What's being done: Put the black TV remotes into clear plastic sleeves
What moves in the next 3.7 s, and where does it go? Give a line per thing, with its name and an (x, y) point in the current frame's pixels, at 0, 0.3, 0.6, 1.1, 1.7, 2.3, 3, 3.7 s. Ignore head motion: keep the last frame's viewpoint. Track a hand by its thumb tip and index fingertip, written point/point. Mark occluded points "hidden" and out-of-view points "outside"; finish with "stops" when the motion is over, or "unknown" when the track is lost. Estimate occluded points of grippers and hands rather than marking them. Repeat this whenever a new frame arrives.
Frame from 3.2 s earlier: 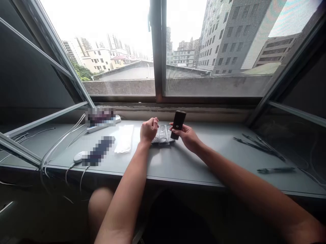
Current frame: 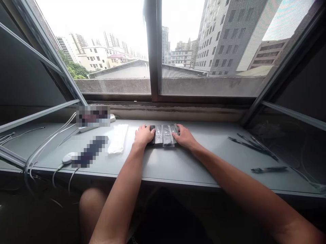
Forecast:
black remote in clear plastic sleeve: (175, 132) (176, 131) (174, 125) (159, 131) (163, 133) (165, 136) (165, 136) (164, 133)
left hand: (154, 129)/(151, 128) (155, 125)/(154, 123) (159, 120)/(159, 119) (152, 114)/(151, 115) (154, 116)/(153, 122) (157, 117)/(155, 125) (158, 117)/(155, 128) (160, 118)/(156, 129)
right hand: (172, 133)/(175, 125) (176, 131)/(175, 130) (177, 124)/(174, 123) (161, 137)/(159, 137) (162, 137)/(162, 138) (161, 140)/(162, 140) (161, 137)/(163, 138) (162, 136)/(162, 138)

